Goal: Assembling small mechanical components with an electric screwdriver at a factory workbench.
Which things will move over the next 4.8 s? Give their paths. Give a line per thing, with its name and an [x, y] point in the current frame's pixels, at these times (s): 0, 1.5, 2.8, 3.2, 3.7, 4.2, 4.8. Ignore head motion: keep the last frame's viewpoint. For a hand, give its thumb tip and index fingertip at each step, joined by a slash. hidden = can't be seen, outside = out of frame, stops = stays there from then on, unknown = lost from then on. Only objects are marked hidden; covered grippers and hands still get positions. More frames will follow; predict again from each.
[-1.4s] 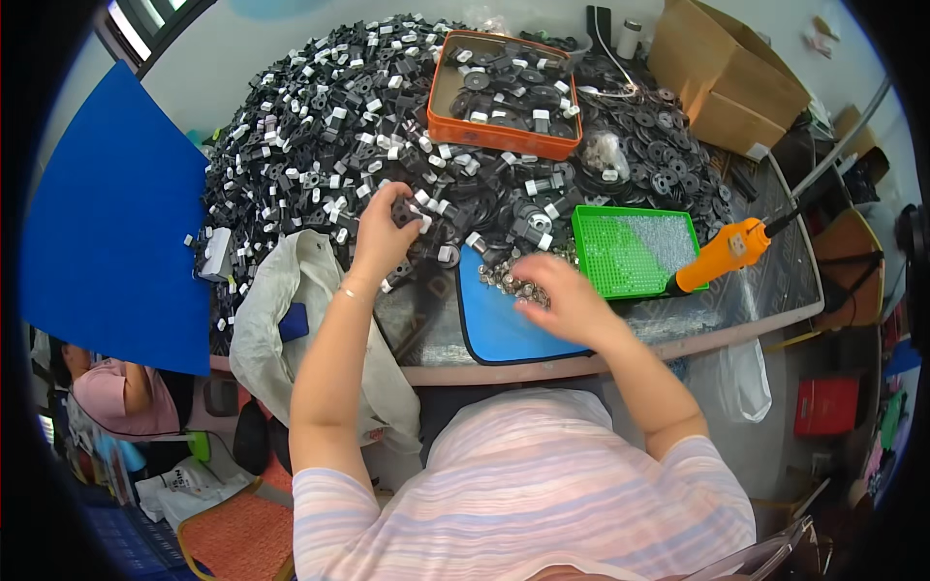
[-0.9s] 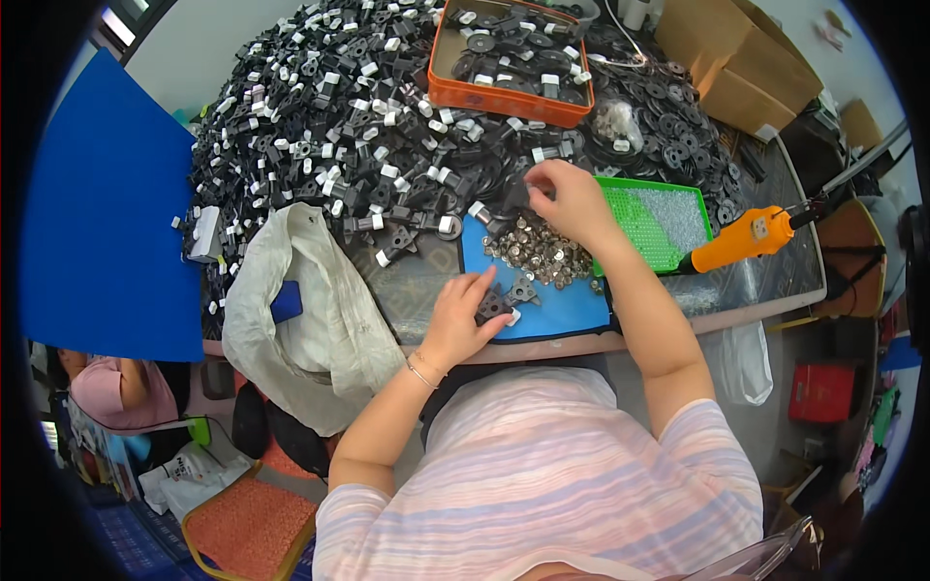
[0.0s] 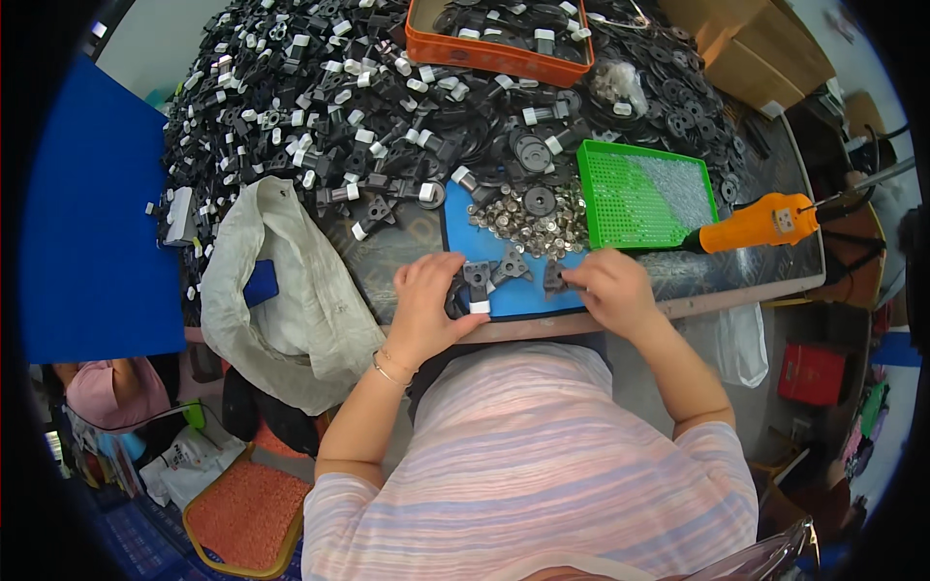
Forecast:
black bracket with white tip: [478, 283] [482, 306] stops
black bracket with white tip: [456, 296] [454, 256] stops
black bracket with white tip: [557, 277] hidden [580, 268] stops
small silver washers: hidden hidden [449, 278] [422, 268] [420, 273] [419, 271] [378, 282]
left hand: [481, 318]/[462, 260] [458, 279]/[445, 244] [443, 273]/[444, 264] [412, 272]/[407, 262] [411, 277]/[406, 265] [414, 278]/[408, 266] [366, 277]/[360, 265]
right hand: [583, 289]/[570, 277] [522, 260]/[517, 241] [457, 281]/[459, 269] [455, 263]/[453, 253] [461, 259]/[454, 248] [460, 261]/[442, 243] [479, 295]/[474, 272]

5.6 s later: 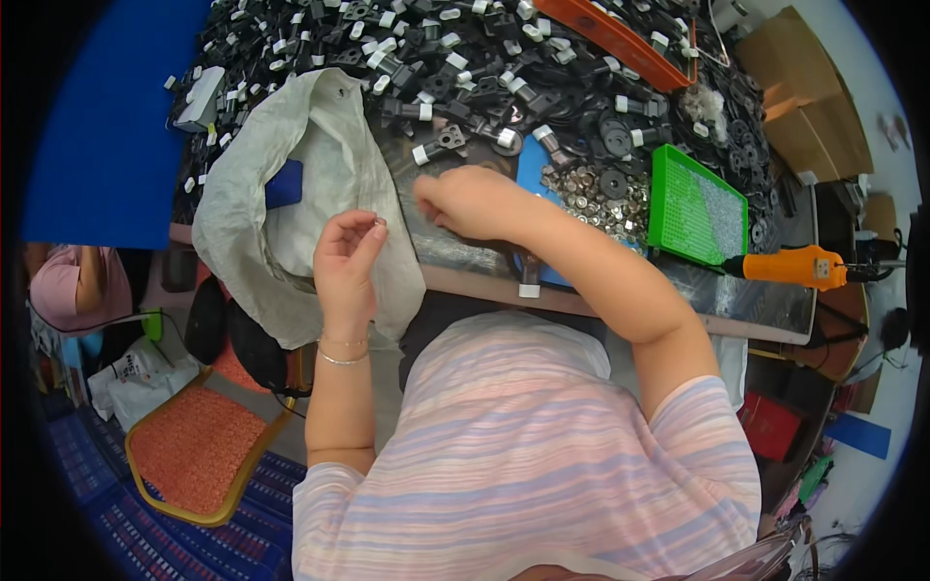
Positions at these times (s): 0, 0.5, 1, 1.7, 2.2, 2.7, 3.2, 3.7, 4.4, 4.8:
black bracket with white tip: [530, 275] [530, 275] [530, 275] [531, 272] [532, 266] [537, 255] [557, 253] stops
small silver washers: [381, 222] [423, 216] [434, 221] [451, 231] [459, 232] [495, 241] [559, 267] [571, 270] [586, 276] [587, 277]
left hand: [381, 229]/[370, 215] [416, 227]/[407, 209] [423, 230]/[415, 215] [438, 238]/[429, 221] [443, 240]/[437, 222] [476, 252]/[471, 234] [531, 279]/[532, 257] [552, 289]/[554, 270] [541, 283]/[543, 266] [542, 287]/[543, 268]
right hand: [440, 218]/[435, 202] [514, 210]/[518, 193] [515, 215]/[522, 191] [530, 258]/[532, 236] [526, 281]/[534, 245] [551, 261]/[570, 229] [582, 273]/[594, 247] [566, 295]/[587, 294] [590, 264]/[598, 254] [594, 272]/[595, 264]

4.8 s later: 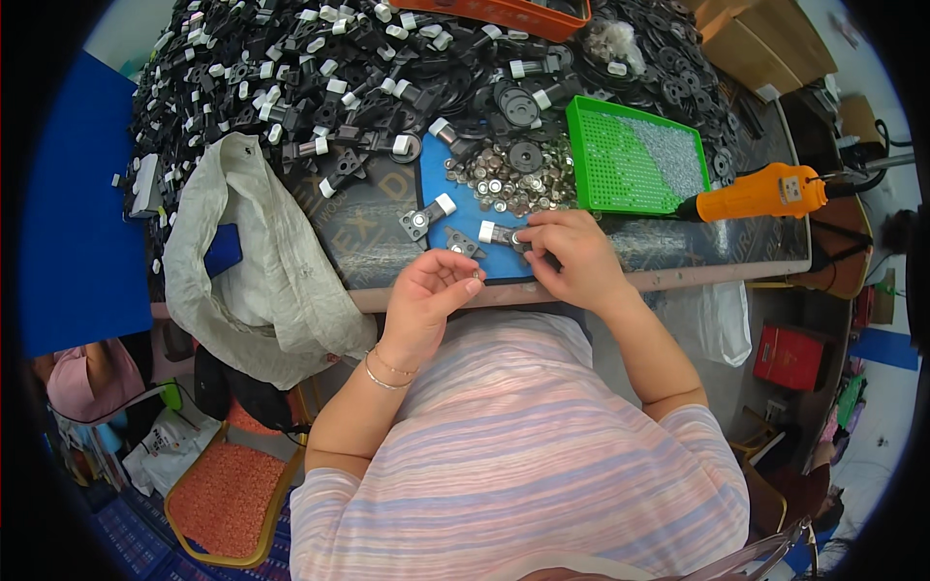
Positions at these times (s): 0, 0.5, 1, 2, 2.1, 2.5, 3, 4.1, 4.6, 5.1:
black bracket with white tip: hidden [559, 250] [572, 258] [568, 254] [565, 253] [580, 249] stops
black bracket with white tip: hidden hidden hidden hidden hidden hidden hidden [426, 100] [484, 173] [489, 185]
small silver washers: [481, 275] [514, 279] [585, 255] [594, 244] [594, 244] [594, 244] [594, 244] hidden hidden hidden
left hand: [473, 285]/[470, 265] [505, 292]/[502, 275] [560, 264]/[560, 250] [505, 190]/[505, 168] [511, 181]/[518, 155] [488, 151]/[492, 131] [520, 131]/[515, 98] [403, 118]/[408, 105] [459, 195]/[475, 166] [472, 213]/[488, 176]
right hand: [533, 255]/[531, 246] [589, 259]/[586, 246] [576, 267]/[582, 252] [587, 262]/[598, 256] [588, 261]/[595, 251] [599, 261]/[598, 241] [620, 268]/[627, 257] [535, 184]/[534, 184] [505, 192]/[537, 181] [496, 213]/[529, 175]

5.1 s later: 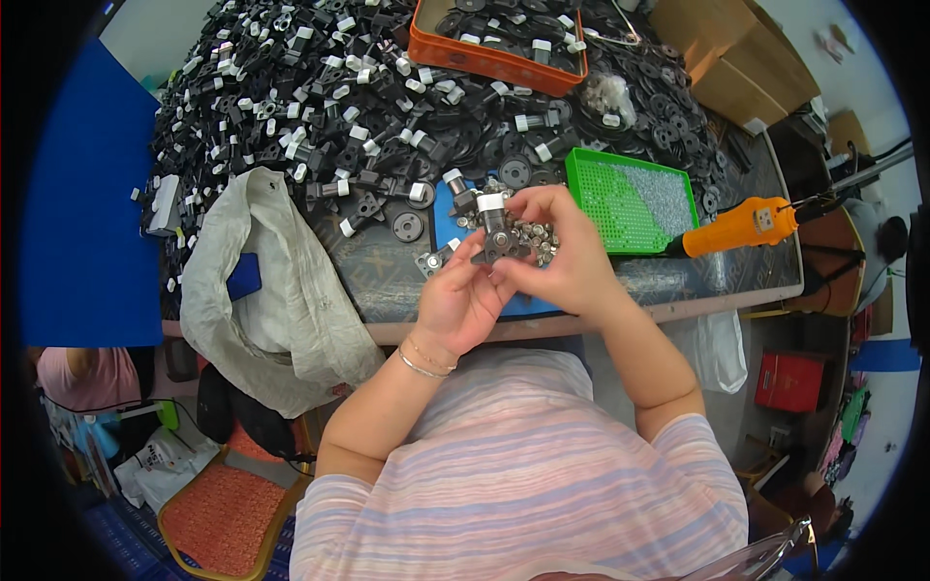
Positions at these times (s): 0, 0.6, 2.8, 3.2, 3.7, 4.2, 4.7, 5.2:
black bracket with white tip: [497, 231] [493, 209] [410, 227] stops
black bracket with white tip: [362, 215] [362, 215] [422, 305] [426, 306] [421, 305] stops
black plastic disc: [408, 227] [408, 231] [376, 263] stops
left hand: [480, 256]/[494, 222] [408, 239]/[414, 220] [414, 324]/[412, 296] [419, 323]/[417, 296] [414, 324]/[412, 297] stops
right hand: [503, 256]/[532, 222] [516, 240]/[522, 200] [513, 210]/[512, 211] [510, 209]/[510, 204] [508, 208]/[506, 205] stops

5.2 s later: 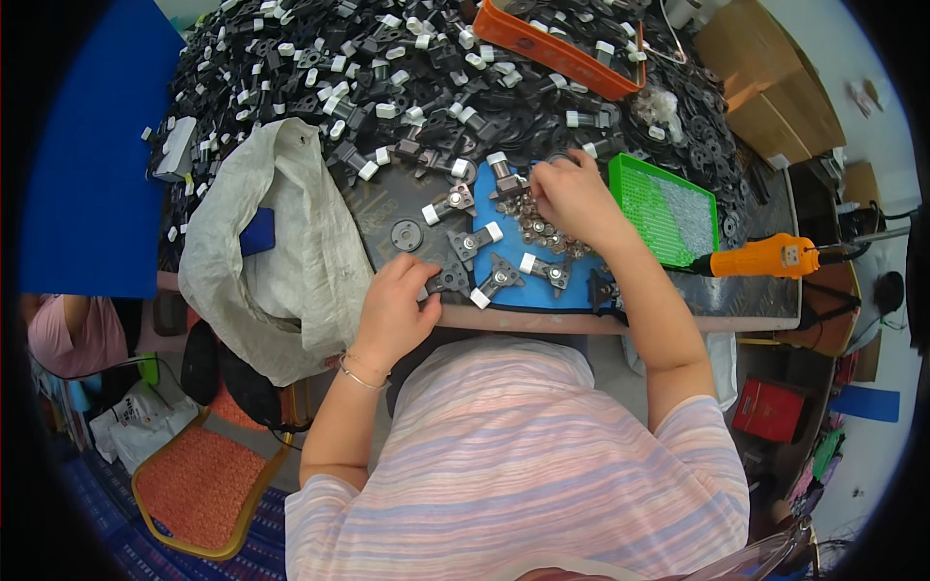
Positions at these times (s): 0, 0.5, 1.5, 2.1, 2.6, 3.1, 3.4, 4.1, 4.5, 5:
black bracket with white tip: [446, 280] [441, 280] [439, 276] [435, 277] [435, 277] [429, 279] [425, 280] [416, 284] stops
black plastic disc: [407, 235] [407, 235] [407, 235] [407, 239] [405, 253] [436, 273] stops
black plastic disc: [562, 182] [562, 182] [562, 182] [562, 182] [562, 182] [562, 182] [562, 182] [568, 201] [465, 239] [467, 240]
left hand: [435, 298]/[437, 273] [429, 296]/[431, 270] [431, 292]/[430, 272] [399, 249]/[416, 222] [390, 263]/[414, 235] [453, 288]/[431, 256] [454, 291]/[434, 259] [444, 288]/[423, 258] [445, 284]/[426, 263] [438, 286]/[420, 266]
right hand: [544, 198]/[541, 193] [455, 267]/[457, 265] [461, 283]/[458, 285] [535, 312]/[542, 321] [536, 323]/[539, 331] [537, 328]/[537, 336] [543, 323]/[544, 331] [570, 210]/[564, 187] [487, 249]/[482, 243] [485, 260]/[458, 225]

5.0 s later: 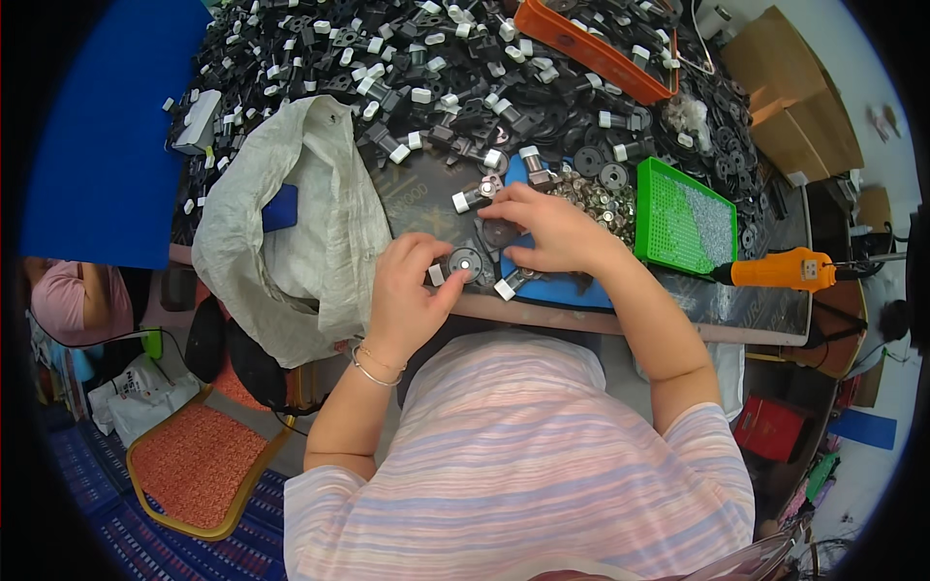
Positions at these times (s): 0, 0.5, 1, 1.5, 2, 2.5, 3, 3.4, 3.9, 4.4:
black plastic disc: hidden hidden hidden [585, 168] [489, 192] [481, 192] [494, 177] [483, 207] [473, 197] [475, 195]
left hand: [463, 276]/[448, 254] [458, 277]/[444, 255] [454, 267]/[438, 246] [471, 212]/[463, 191] [484, 192]/[482, 180] [474, 176]/[475, 173] [479, 190]/[472, 170] [484, 228]/[486, 184] [482, 215]/[463, 178] [483, 216]/[462, 185]
right hand: [511, 253]/[486, 216] [510, 261]/[488, 224] [563, 195]/[558, 169] [592, 186]/[589, 154] [479, 217]/[503, 178] [532, 221]/[538, 189] [494, 201]/[491, 154] [492, 220]/[494, 147] [548, 206]/[574, 139] [583, 189]/[586, 153]

